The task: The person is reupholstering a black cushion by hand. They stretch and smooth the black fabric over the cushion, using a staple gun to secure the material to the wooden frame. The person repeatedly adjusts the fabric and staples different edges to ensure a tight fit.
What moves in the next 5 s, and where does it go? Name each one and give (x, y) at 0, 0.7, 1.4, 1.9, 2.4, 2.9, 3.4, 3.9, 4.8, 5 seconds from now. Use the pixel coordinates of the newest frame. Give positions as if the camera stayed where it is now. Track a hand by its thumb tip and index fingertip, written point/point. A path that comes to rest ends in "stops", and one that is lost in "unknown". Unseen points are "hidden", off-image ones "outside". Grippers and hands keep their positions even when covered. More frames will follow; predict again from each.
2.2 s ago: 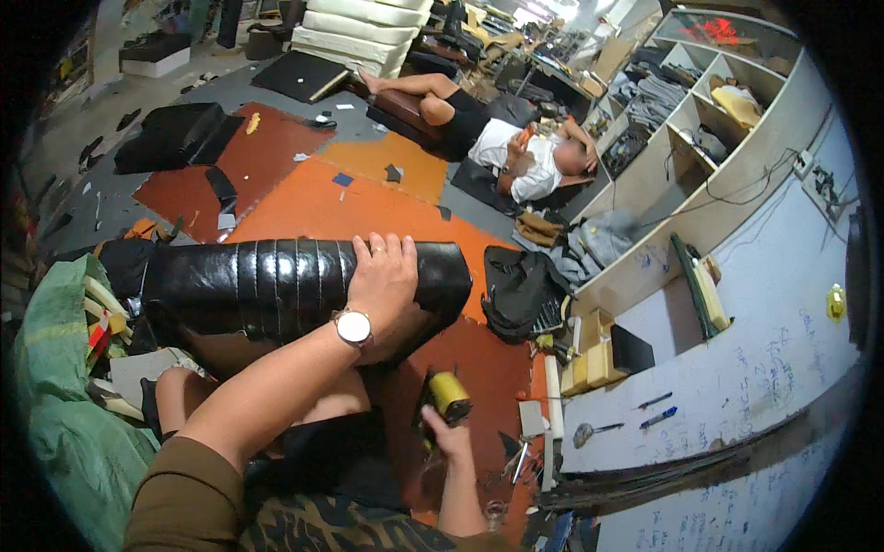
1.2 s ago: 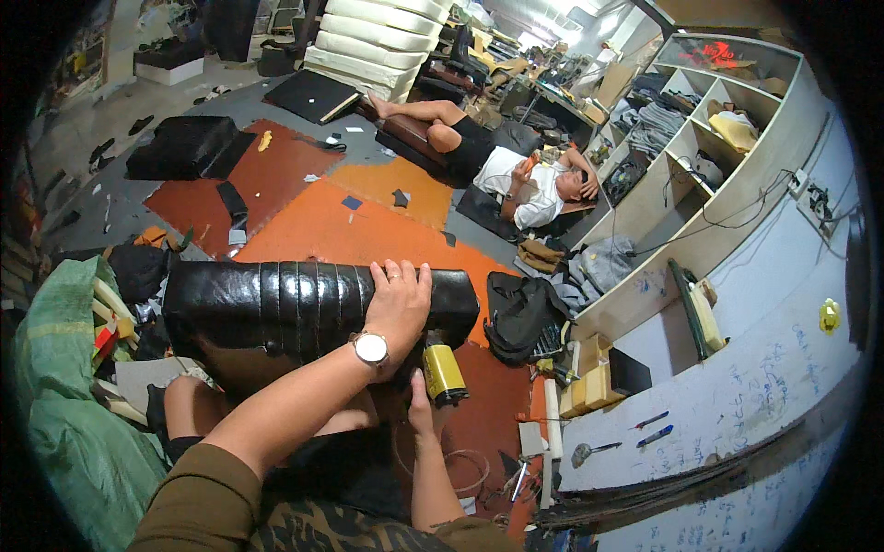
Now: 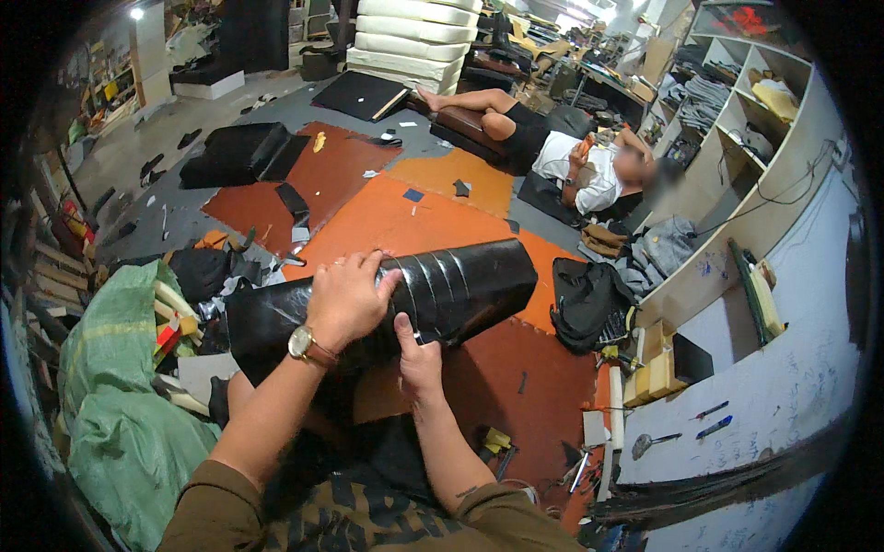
black upholstered cushion: (387, 315) (366, 272) (359, 266) (366, 263) (367, 265) (353, 258) (339, 251) (338, 250) (334, 256) (330, 269)
yellow pneumatic staple gun: (496, 447) (496, 447) (491, 445) (446, 266) (392, 270) (378, 267) (341, 238) (304, 256) (240, 282) (371, 322)
left hand: (397, 275)/(379, 257) (375, 256)/(349, 205) (388, 249)/(358, 204) (387, 250)/(359, 208) (379, 251)/(361, 200) (307, 273)/(323, 281) (282, 251)/(291, 279) (287, 256)/(296, 288) (297, 286)/(297, 295) (297, 298)/(309, 324)
right hand: (406, 311)/(393, 316) (379, 283)/(377, 295) (481, 441)/(500, 446) (443, 285)/(455, 274) (400, 291)/(410, 284) (392, 291)/(405, 280) (360, 278)/(374, 271) (339, 289)/(350, 281) (314, 312)/(310, 280) (408, 350)/(414, 327)

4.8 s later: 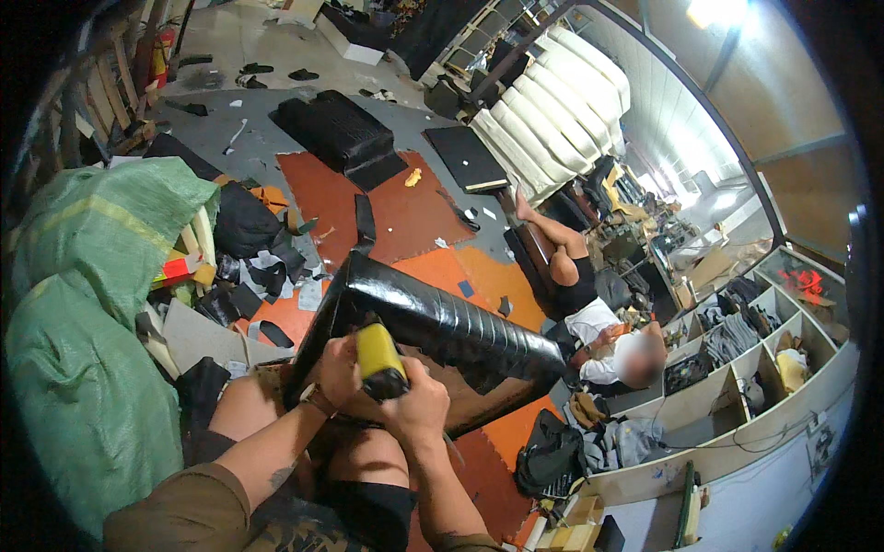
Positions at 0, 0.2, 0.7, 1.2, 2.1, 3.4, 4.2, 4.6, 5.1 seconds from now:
black upholstered cushion: (428, 345) (420, 356) (477, 454) (523, 497) (504, 517) (489, 460) (493, 460) (492, 463) (492, 470)
yellow pneumatic staple gun: (378, 362) (442, 427) hidden hidden hidden hidden hidden hidden hidden
left hand: (377, 350)/(369, 355) (375, 364)/(366, 389) (377, 426)/(373, 361) (398, 425)/(401, 410) (459, 410)/(463, 421) (469, 486)/(482, 476) (468, 471)/(467, 465) (446, 468)/(455, 466) (438, 474)/(445, 476)
right hand: (382, 385)/(396, 355) (429, 449)/(441, 429) (475, 518)/(488, 514) outside/(617, 530) outside/(594, 541) (491, 487)/(502, 473) (484, 479)/(487, 471) (469, 482)/(481, 476) (477, 502)/(485, 495)

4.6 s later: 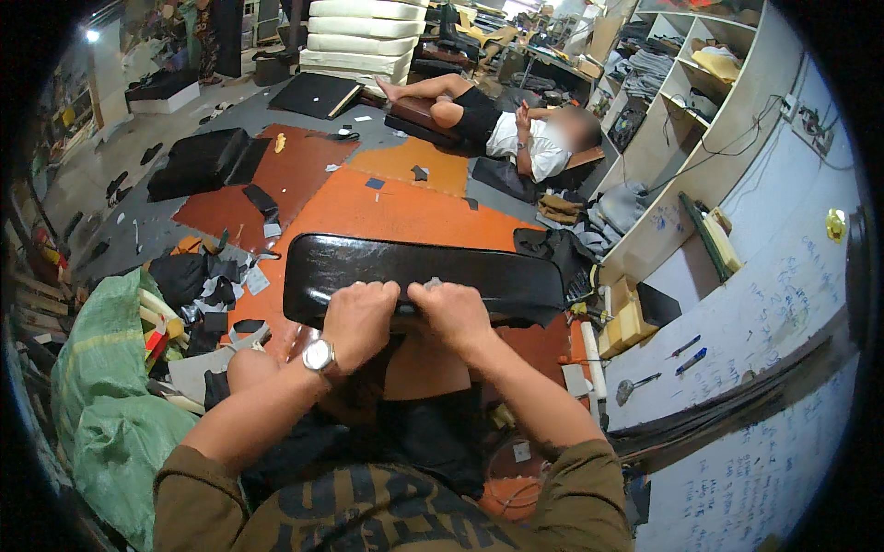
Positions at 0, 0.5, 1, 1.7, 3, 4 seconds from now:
black upholstered cushion: (421, 283) (423, 288) (427, 292) (420, 291) (435, 263) (414, 229)
yellow pneumatic staple gun: hidden hidden (500, 415) (500, 415) (500, 415) (505, 271)
left hand: (381, 311)/(384, 303) (378, 320)/(381, 317) (381, 326)/(379, 316) (373, 324)/(377, 323) (431, 289)/(430, 215) (435, 228)/(422, 176)
right hand: (419, 313)/(422, 300) (438, 327)/(434, 314) (477, 324)/(489, 305) (479, 316)/(468, 315) (483, 369)/(486, 373) (479, 277)/(486, 278)

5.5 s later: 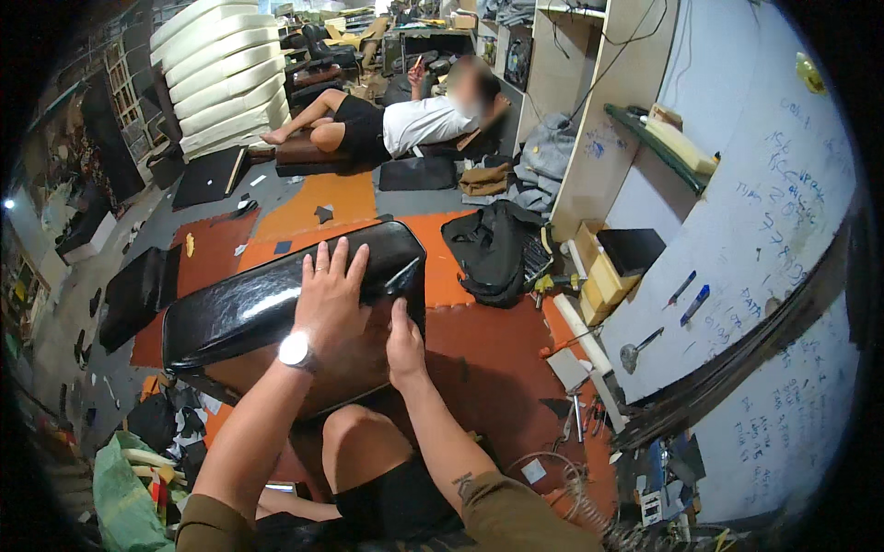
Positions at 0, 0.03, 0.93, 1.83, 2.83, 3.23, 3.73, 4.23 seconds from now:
black upholstered cushion: (301, 320) (301, 321) (301, 306) (297, 301) (317, 308) (312, 295) (296, 302) (296, 301)
yellow pneumatic staple gun: hidden hidden (471, 425) hidden hidden (463, 444) (473, 435) (439, 296)
left hand: (360, 302)/(358, 249) (359, 302)/(359, 249) (380, 285)/(350, 238) (366, 282)/(356, 240) (400, 282)/(375, 217) (387, 261)/(362, 213) (393, 267)/(365, 218) (399, 269)/(371, 218)
right hand: (389, 312)/(379, 314) (388, 297)/(376, 299) (400, 285)/(396, 308) (391, 275)/(383, 299) (392, 295)/(387, 308) (463, 443)/(480, 438) (459, 442)/(472, 435) (424, 312)/(425, 312)

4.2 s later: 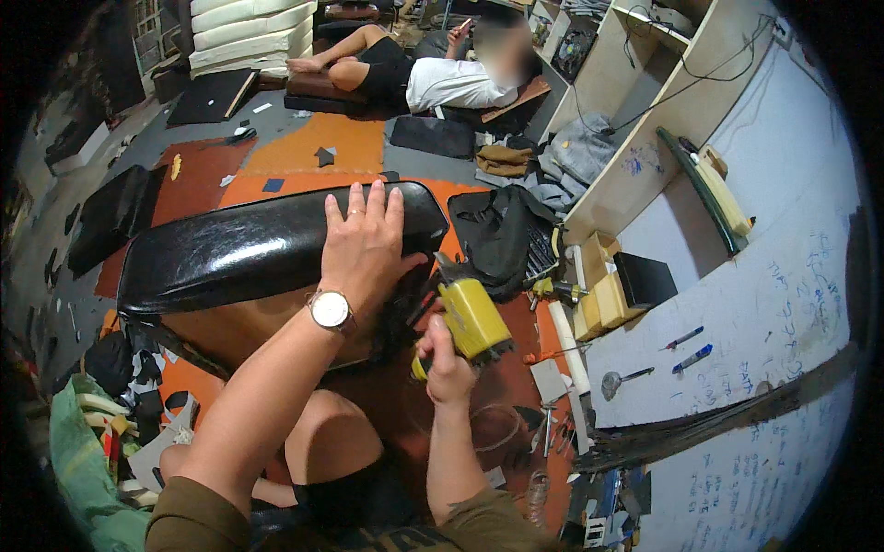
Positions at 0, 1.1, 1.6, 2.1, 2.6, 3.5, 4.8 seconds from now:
black upholstered cushion: (283, 273) (278, 289) (275, 290) (279, 301) (283, 331) stops
yellow pneumatic staple gun: (467, 317) (425, 332) (369, 335) (437, 424) (434, 450) (428, 508) hidden
left hand: (412, 257)/(394, 190) (341, 266)/(343, 207) (334, 275)/(344, 206) (239, 265)/(247, 227) (174, 285)/(172, 300) (152, 322)/(171, 325) (139, 331)/(159, 329)
right hand: (432, 316)/(433, 315) (406, 312)/(408, 309) (357, 324)/(368, 317) (438, 420)/(454, 409) (486, 274)/(498, 264) (424, 199)/(437, 198) (423, 203)/(432, 201)

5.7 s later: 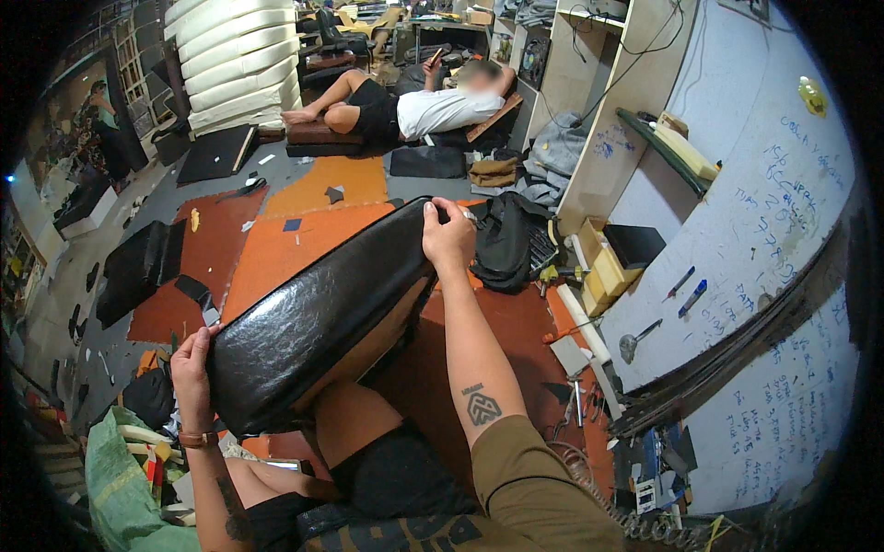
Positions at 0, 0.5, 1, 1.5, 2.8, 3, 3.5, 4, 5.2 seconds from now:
black upholstered cushion: (326, 320) (325, 319) (323, 321) (319, 327) (304, 341) (304, 341) (305, 342) (297, 347) (313, 330)
left hand: (200, 329)/(217, 330) (199, 328)/(217, 330) (204, 338)/(213, 331) (281, 426)/(257, 362) (269, 426)/(263, 412) (279, 433)/(261, 376) (271, 421)/(258, 365) (276, 424)/(261, 369) (300, 403)/(272, 347)
right hand: (429, 205)/(436, 203) (429, 205)/(435, 204) (430, 207)/(434, 205) (382, 317)/(404, 300) (300, 370)/(309, 396) (298, 380)/(313, 404) (276, 390)/(288, 418) (281, 394)/(291, 424) (315, 362)/(314, 379)

